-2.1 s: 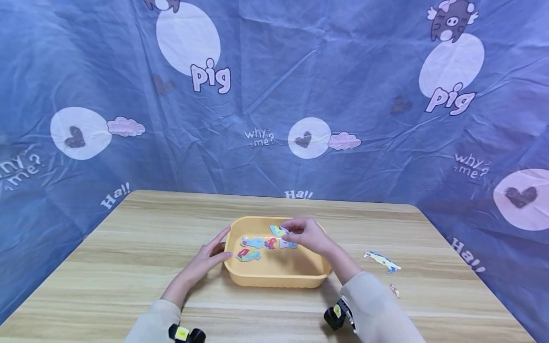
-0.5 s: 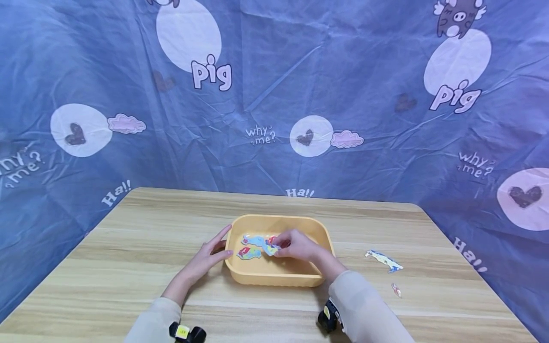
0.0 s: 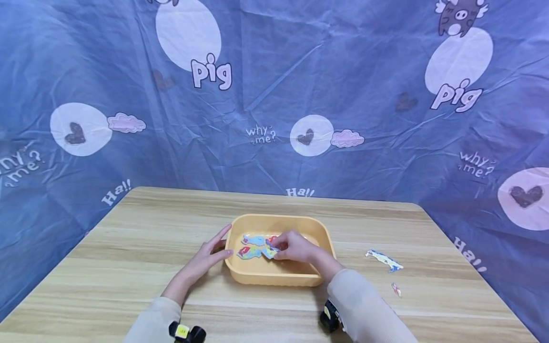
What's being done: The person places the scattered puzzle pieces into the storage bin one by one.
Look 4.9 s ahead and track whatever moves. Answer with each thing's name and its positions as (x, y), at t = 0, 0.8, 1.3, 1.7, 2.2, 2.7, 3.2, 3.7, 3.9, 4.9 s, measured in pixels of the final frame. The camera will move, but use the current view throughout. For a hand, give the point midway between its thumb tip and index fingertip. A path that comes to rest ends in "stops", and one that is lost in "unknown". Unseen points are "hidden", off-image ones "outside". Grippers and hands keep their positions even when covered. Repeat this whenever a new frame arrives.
right hand: (277, 256) (277, 259) (278, 259) (278, 260) (279, 259) (278, 251) (290, 235) (311, 224) (322, 221) (384, 237)

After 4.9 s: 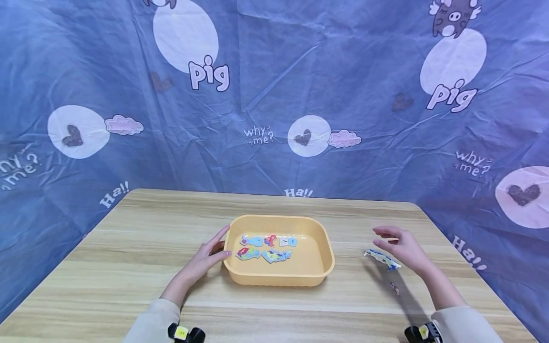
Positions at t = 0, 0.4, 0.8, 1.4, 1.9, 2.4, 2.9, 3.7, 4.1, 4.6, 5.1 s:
small pink puzzle piece: (395, 289) (395, 289) (395, 289) (395, 289) (396, 289) (395, 289) (395, 289) (383, 274) (372, 259) (356, 244) (343, 231)
right hand: (382, 237) (396, 250) (403, 271) (402, 289) (401, 294) (401, 293) (400, 293) (389, 277) (378, 261) (362, 246) (347, 234)

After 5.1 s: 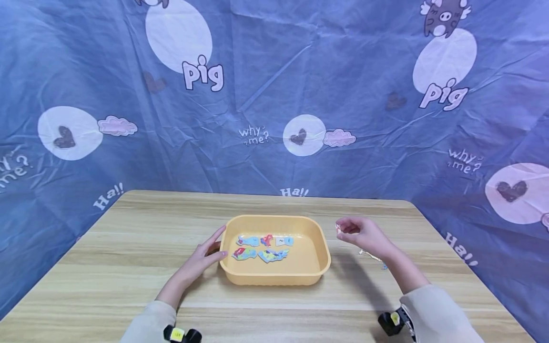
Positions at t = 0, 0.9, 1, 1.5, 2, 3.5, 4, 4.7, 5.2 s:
small pink puzzle piece: (338, 230) (306, 219) (302, 218) (281, 224) (268, 227) (241, 245) (238, 250) (235, 258) (234, 263)
right hand: (343, 233) (310, 222) (307, 222) (286, 228) (272, 231) (245, 252) (240, 254) (238, 264) (236, 268)

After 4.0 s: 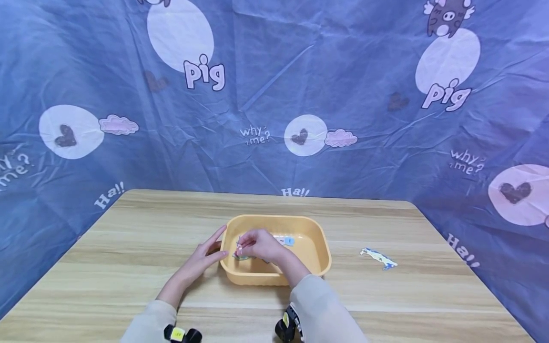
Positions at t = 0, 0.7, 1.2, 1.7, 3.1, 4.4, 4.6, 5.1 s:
small pink puzzle piece: (239, 250) (236, 258) (235, 263) (234, 265) stops
right hand: (241, 254) (239, 264) (237, 268) (237, 270) (238, 257) (284, 221) (296, 220) (338, 220)

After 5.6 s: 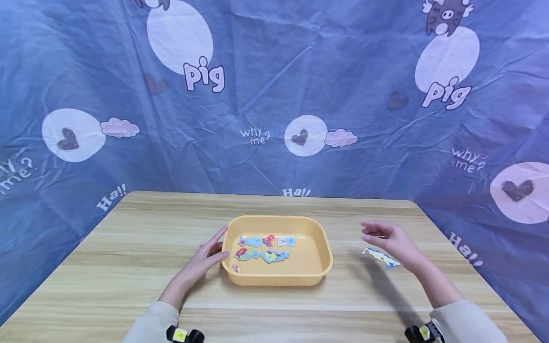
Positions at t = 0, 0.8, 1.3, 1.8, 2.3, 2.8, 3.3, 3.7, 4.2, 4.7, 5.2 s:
long white and blue puzzle piece: (381, 257) (381, 257) (381, 257) (381, 257) (379, 256) (380, 257) (380, 257) (381, 256) (381, 251) (374, 238) (359, 226)
right hand: (369, 233) (396, 247) (399, 253) (397, 260) (395, 265) (394, 266) (394, 266) (394, 267) (393, 261) (386, 248) (371, 235)

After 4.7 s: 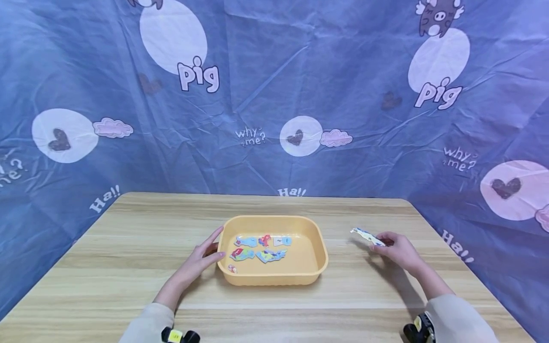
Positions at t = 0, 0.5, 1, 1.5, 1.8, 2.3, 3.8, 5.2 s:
long white and blue puzzle piece: (368, 236) (353, 224) (333, 216) (313, 214) (301, 216) (287, 222) (266, 249) (264, 260)
right hand: (380, 246) (365, 233) (345, 226) (325, 223) (314, 224) (298, 229) (276, 256) (275, 264)

